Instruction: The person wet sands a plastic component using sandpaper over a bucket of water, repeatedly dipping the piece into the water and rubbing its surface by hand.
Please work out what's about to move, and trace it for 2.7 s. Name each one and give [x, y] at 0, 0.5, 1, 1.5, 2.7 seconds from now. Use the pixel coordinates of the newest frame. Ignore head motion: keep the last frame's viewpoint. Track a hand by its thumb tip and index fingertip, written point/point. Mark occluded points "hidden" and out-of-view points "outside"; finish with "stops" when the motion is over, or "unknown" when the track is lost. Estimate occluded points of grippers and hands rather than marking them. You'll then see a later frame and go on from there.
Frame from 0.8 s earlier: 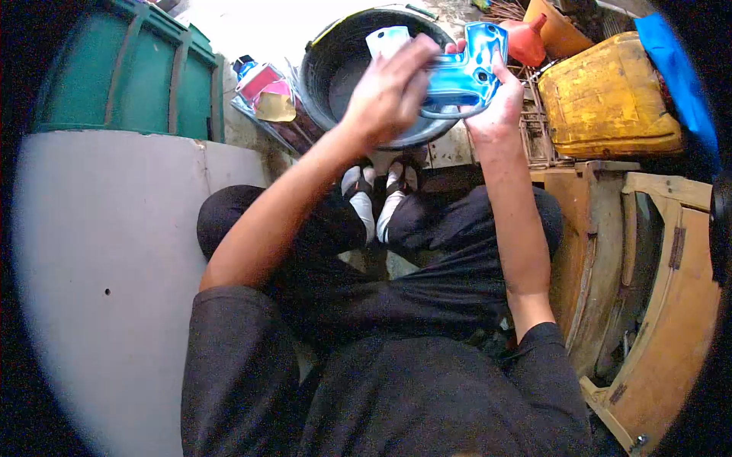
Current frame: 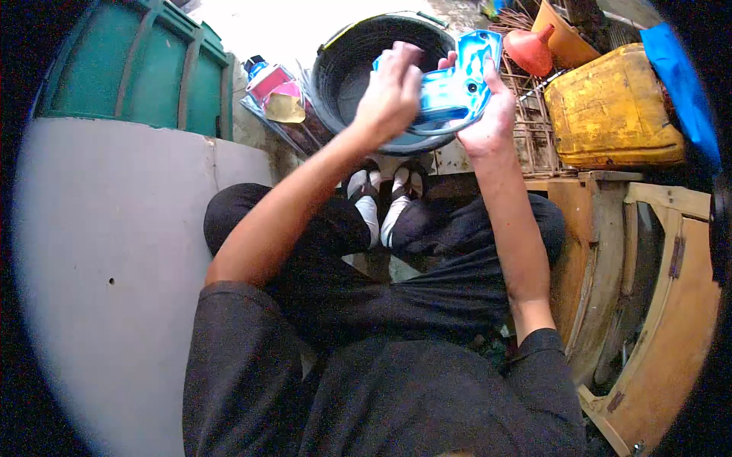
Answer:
small piece of sandpaper: [406, 50] [402, 56] [426, 67] [383, 61] [374, 49]
left hand: [418, 75]/[417, 56] [410, 78]/[408, 59] [432, 97]/[427, 71] [401, 70]/[394, 52] [386, 55]/[391, 41]

